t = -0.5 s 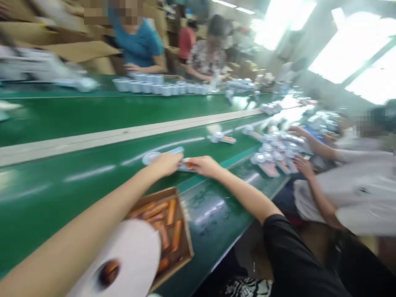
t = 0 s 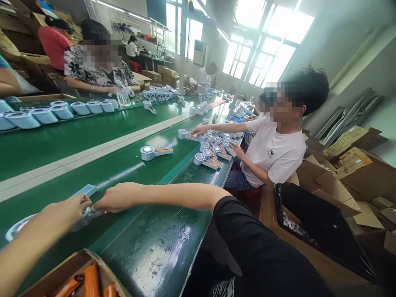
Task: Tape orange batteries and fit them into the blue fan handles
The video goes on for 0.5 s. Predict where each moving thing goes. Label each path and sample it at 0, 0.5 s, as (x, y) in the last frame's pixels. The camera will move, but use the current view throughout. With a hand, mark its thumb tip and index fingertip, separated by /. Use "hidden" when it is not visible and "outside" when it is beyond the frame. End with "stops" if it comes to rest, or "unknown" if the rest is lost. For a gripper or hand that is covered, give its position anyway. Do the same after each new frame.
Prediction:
right hand: (102, 208)/(105, 213) (111, 202)/(117, 199)

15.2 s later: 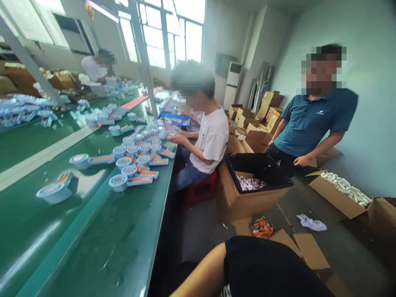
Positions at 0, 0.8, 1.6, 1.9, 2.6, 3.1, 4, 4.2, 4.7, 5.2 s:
orange battery: hidden hidden hidden (65, 224) hidden hidden (96, 178) stops
blue handheld fan: hidden hidden hidden (22, 267) (16, 254) (28, 239) (76, 183) stops

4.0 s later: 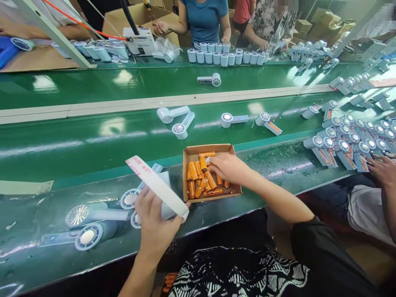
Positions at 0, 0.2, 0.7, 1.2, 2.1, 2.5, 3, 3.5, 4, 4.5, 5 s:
white tape roll: (157, 186) (167, 184) (175, 179) (179, 178) (183, 176) (186, 177) (187, 170) (209, 170) (247, 190) (232, 173) (232, 173)
orange battery: hidden hidden (201, 167) (226, 151) (231, 163) (234, 165) (230, 158) (279, 151) (299, 160) (313, 171) (300, 139)
blue handheld fan: (233, 120) (233, 120) (233, 120) (233, 120) (233, 120) (233, 120) (233, 120) (233, 120) (233, 120) (233, 120) (258, 123)
left hand: (180, 201)/(168, 187) (183, 200)/(175, 185) (179, 199)/(180, 184) (180, 199)/(182, 183) (186, 196)/(192, 179) (190, 195)/(195, 178) (198, 191)/(198, 171) (224, 191)/(215, 167) (243, 204)/(253, 191) (259, 132)/(253, 128) unknown
right hand: (211, 170)/(210, 170) (205, 162)/(200, 163) (203, 176)/(198, 167) (218, 159)/(218, 142) (231, 171)/(232, 156) (230, 172)/(237, 166) (226, 173)/(223, 152) (277, 150)/(286, 141) (307, 153)/(314, 148) (308, 172)/(314, 169) (298, 141)/(303, 136)

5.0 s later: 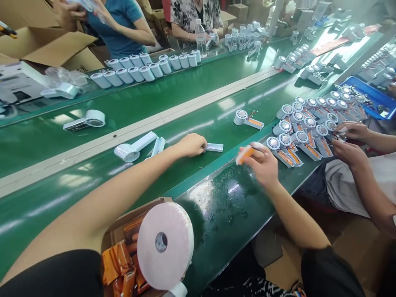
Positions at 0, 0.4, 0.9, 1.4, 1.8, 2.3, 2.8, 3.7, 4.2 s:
orange battery: (246, 154) (222, 142) (214, 144) (222, 143) (228, 142) (230, 142) (233, 150) (240, 167) hidden
blue handheld fan: (209, 139) (214, 147) (217, 145) (224, 143) (225, 140) (226, 141) (223, 137) (232, 163) (230, 162)
right hand: (243, 159)/(249, 148) (220, 146)/(218, 140) (214, 152)/(214, 145) (223, 150)/(220, 147) (233, 136)/(228, 136) (231, 143)/(229, 136) (221, 143)/(222, 141) (234, 172)/(231, 164) (227, 174)/(227, 170)

